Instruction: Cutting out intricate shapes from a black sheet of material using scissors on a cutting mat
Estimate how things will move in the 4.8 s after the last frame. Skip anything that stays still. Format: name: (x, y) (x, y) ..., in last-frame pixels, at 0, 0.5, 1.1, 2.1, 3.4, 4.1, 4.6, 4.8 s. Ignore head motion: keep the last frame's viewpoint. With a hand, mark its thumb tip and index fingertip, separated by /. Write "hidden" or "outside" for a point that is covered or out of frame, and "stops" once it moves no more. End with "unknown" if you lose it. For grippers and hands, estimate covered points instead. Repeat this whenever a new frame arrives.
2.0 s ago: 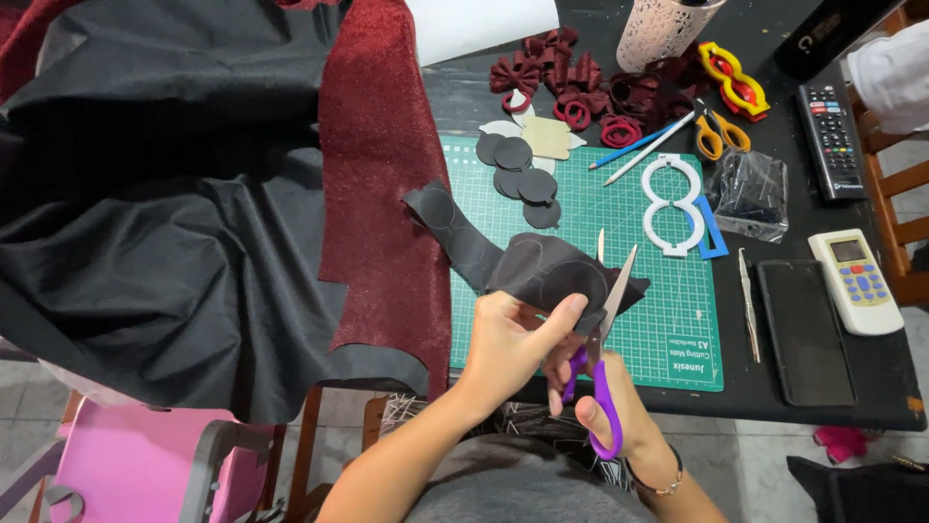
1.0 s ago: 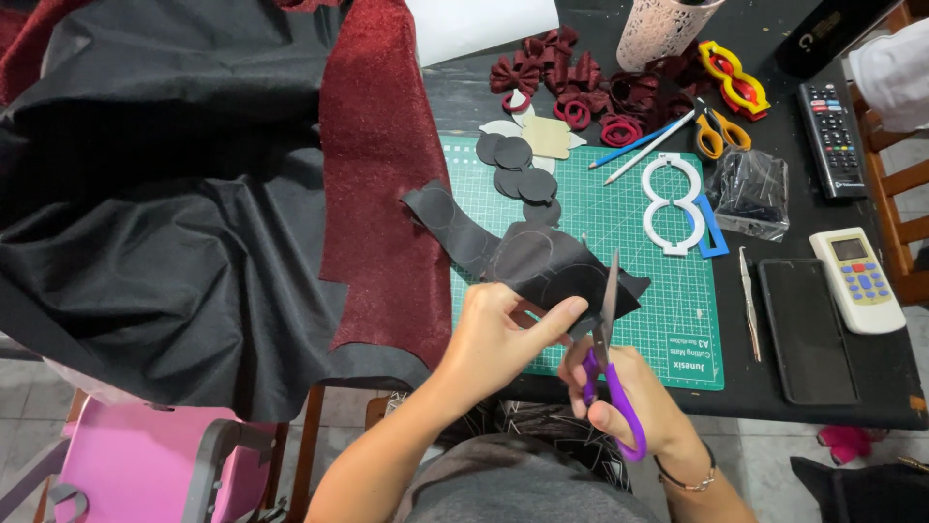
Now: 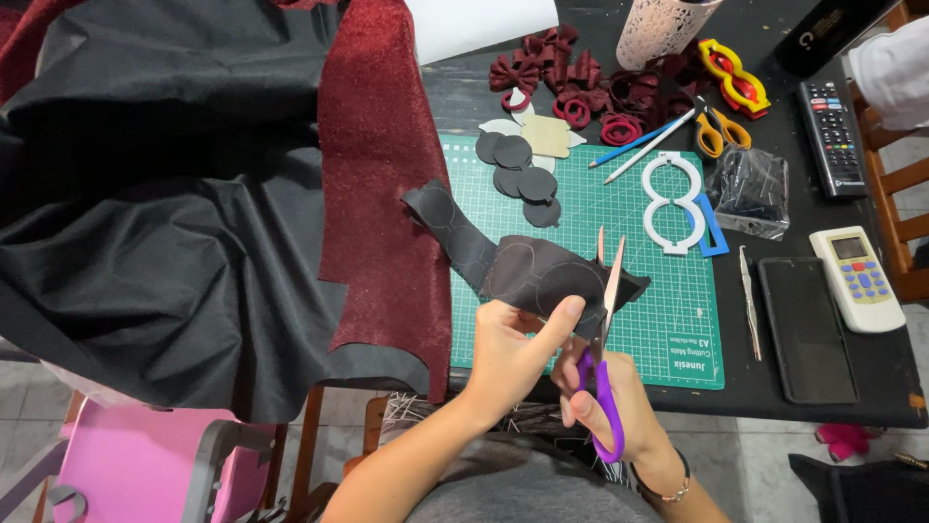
purple-handled scissors: (599, 346) (599, 344) (600, 347) (605, 354) (606, 371) (602, 363) (605, 372) (606, 377)
black fabric strip with traced outlines: (528, 270) (531, 262) (530, 260) (536, 261) (536, 267) (556, 272) (558, 278) (561, 281)
left hand: (577, 304)/(568, 327) (578, 307)/(555, 300) (574, 309)/(548, 286) (575, 314)/(552, 279) (560, 309)/(547, 260) (571, 317)/(564, 257) (566, 321)/(565, 267) (566, 325)/(569, 274)
right hand: (577, 399)/(577, 398) (578, 402)/(566, 386) (580, 402)/(582, 398) (593, 412)/(583, 400) (590, 428)/(603, 428) (601, 425)/(594, 408) (603, 429)/(605, 422) (606, 432)/(609, 422)

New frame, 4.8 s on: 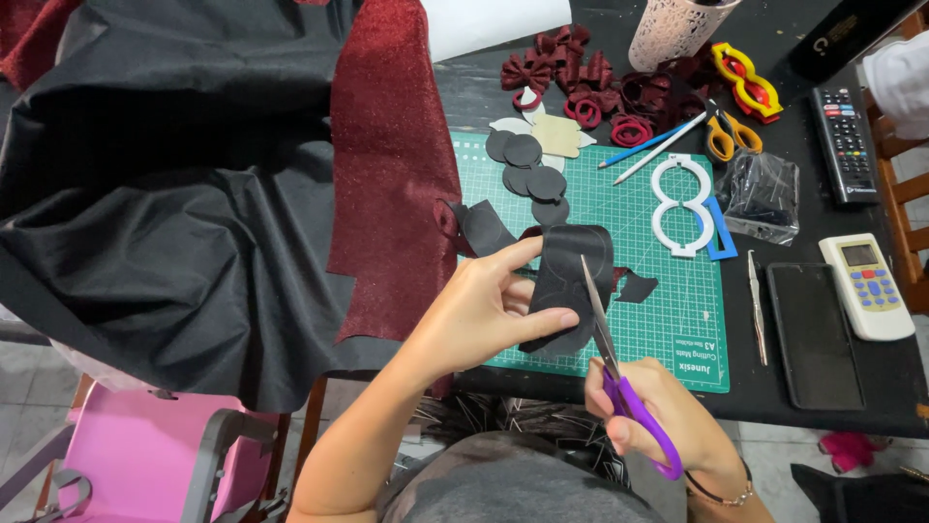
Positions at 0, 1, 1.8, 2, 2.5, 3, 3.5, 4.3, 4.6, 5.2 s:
black fabric strip with traced outlines: (570, 273) (581, 286) (593, 297) (593, 300) (596, 305) (599, 306) (602, 287) (597, 280) stops
left hand: (575, 317)/(579, 267) (571, 336)/(570, 252) (576, 353)/(589, 268) (576, 358)/(592, 269) (573, 362)/(596, 277) (575, 363)/(602, 282) (580, 319)/(583, 248) (581, 311)/(563, 234) stops
right hand: (613, 424)/(615, 416) (619, 435)/(630, 424) (634, 440)/(641, 422) (630, 444)/(646, 426) (628, 450)/(647, 427) (627, 447)/(648, 428) (625, 427)/(631, 420) (584, 414)/(572, 395) (577, 407)/(560, 394) (572, 402)/(563, 401)

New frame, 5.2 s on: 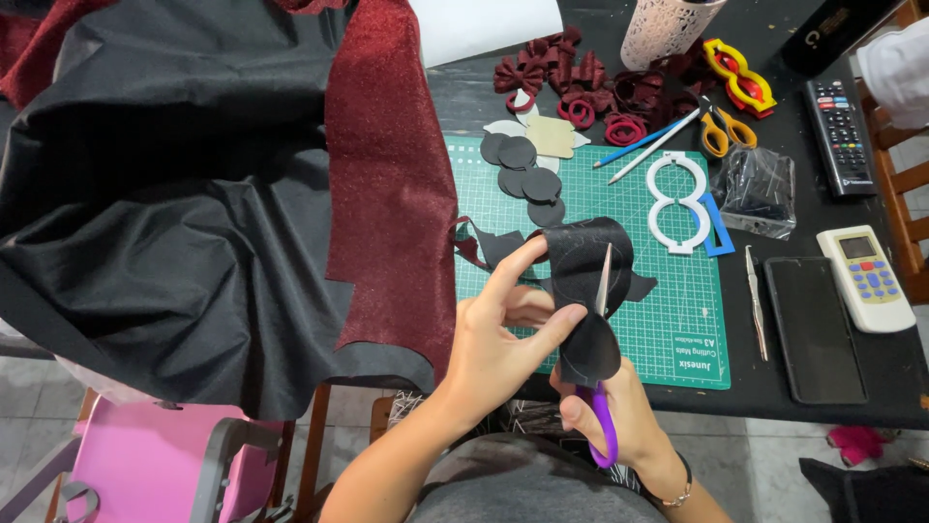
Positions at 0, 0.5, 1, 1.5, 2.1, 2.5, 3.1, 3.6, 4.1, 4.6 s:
purple-handled scissors: (597, 366) (597, 371) (598, 353) (597, 348) (601, 349) (603, 349) stops
black fabric strip with traced outlines: (586, 282) (579, 281) (568, 279) (564, 281) (563, 277) stops
left hand: (575, 314)/(547, 240) (581, 286)/(578, 255) (583, 299)/(551, 275) (587, 300)/(547, 233) (588, 299)/(543, 227) (589, 301)/(550, 227) (581, 297)/(550, 227) (583, 305)/(550, 224) (573, 306)/(550, 250) (576, 308)/(553, 238)
right hand: (567, 404)/(561, 402) (570, 410)/(565, 403) (571, 398)/(563, 383) (575, 398)/(562, 379) (574, 396)/(572, 386) (582, 394)/(575, 381) (583, 402)/(589, 399) (589, 403)/(586, 404) (591, 410)/(596, 438) (596, 410)/(583, 423)

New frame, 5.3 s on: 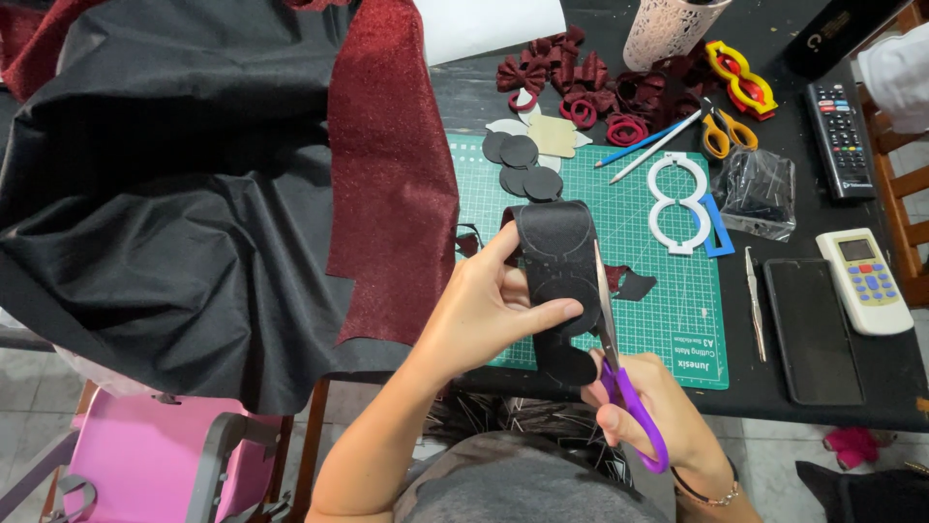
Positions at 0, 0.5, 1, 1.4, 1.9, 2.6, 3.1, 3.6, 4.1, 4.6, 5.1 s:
purple-handled scissors: (610, 356) (605, 353) (609, 362) (614, 369) (611, 363) (619, 368) (624, 373) (626, 373) (609, 356) stops
black fabric strip with traced outlines: (560, 272) (566, 274) (568, 277) (570, 284) (583, 292) (585, 293) (587, 299) (590, 299) (586, 287) (583, 291) (585, 280)
left hand: (576, 310)/(564, 236) (581, 309)/(572, 240) (575, 315)/(572, 255) (576, 322)/(579, 257) (578, 323)/(583, 243) (573, 328)/(585, 246) (574, 337)/(592, 256) (577, 335)/(593, 259) (588, 314)/(584, 252) (586, 321)/(585, 257) (569, 307)/(563, 239)
right hand: (599, 411)/(612, 417) (601, 410)/(593, 397) (606, 417)/(607, 409) (605, 425)/(621, 422) (614, 424)/(610, 408) (617, 429)/(632, 417) (617, 433)/(645, 424) (618, 435)/(647, 423) (587, 408)/(594, 429) (578, 406)/(577, 422) (588, 409)/(594, 405)

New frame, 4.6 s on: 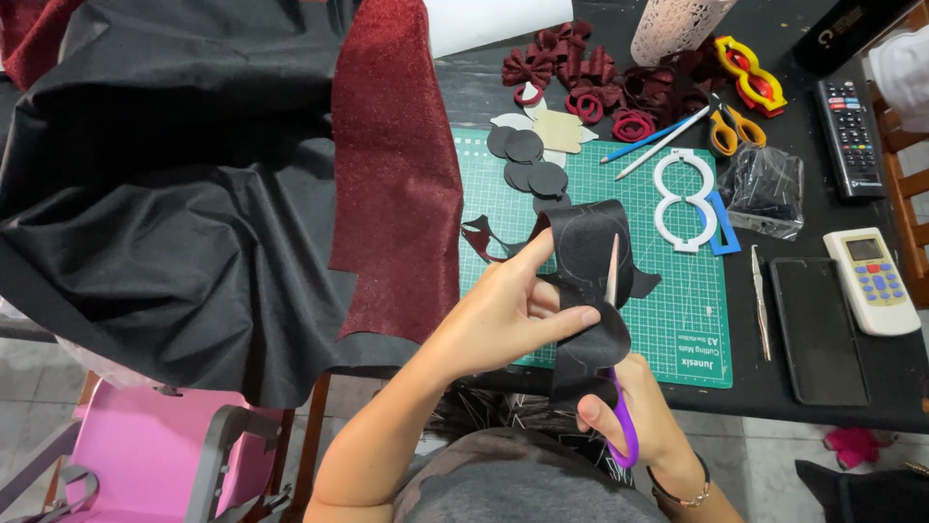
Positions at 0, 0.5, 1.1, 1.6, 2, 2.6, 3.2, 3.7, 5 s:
purple-handled scissors: (611, 353) (610, 355) (606, 359) (606, 358) (605, 352) (606, 344) (651, 274) (689, 266) (599, 337)
black fabric strip with traced outlines: (588, 286) (590, 275) (550, 326) (550, 327) (551, 324) (549, 326) (551, 316) (594, 268) (579, 245)
left hand: (590, 316)/(589, 251) (573, 302)/(568, 233) (565, 316)/(591, 217) (562, 317)/(591, 216) (568, 306)/(583, 219) (569, 310)/(582, 218) (562, 253)/(588, 228) (513, 247)/(598, 256) (580, 281)/(567, 299)
right hand: (581, 401)/(580, 417) (591, 405)/(597, 401) (619, 425)/(612, 406) (604, 416)/(617, 413) (593, 408)/(617, 410) (589, 401)/(614, 401) (602, 322)/(597, 309) (619, 285)/(616, 284) (579, 396)/(584, 376)

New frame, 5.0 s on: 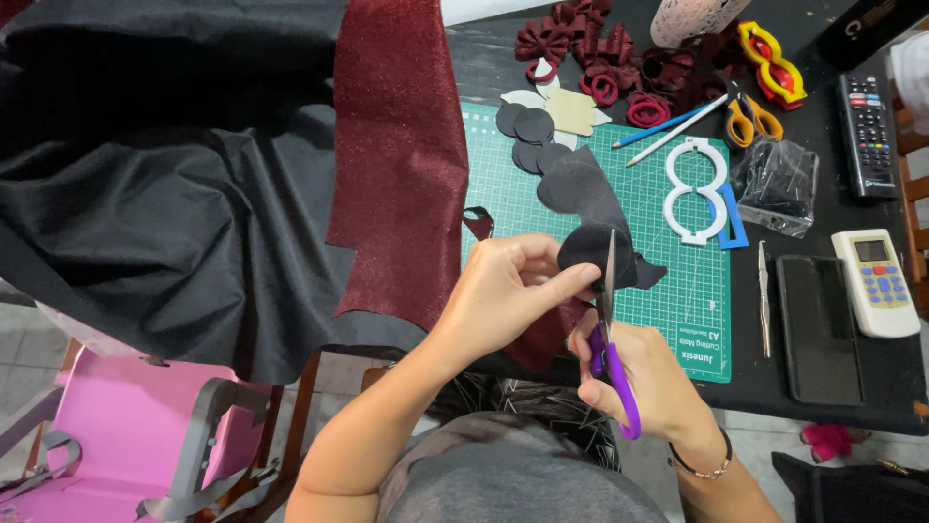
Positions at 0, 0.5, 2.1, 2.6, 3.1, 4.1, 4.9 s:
black fabric strip with traced outlines: (594, 232) (596, 229) (604, 233) (588, 233) (585, 239) (580, 260) (571, 261)

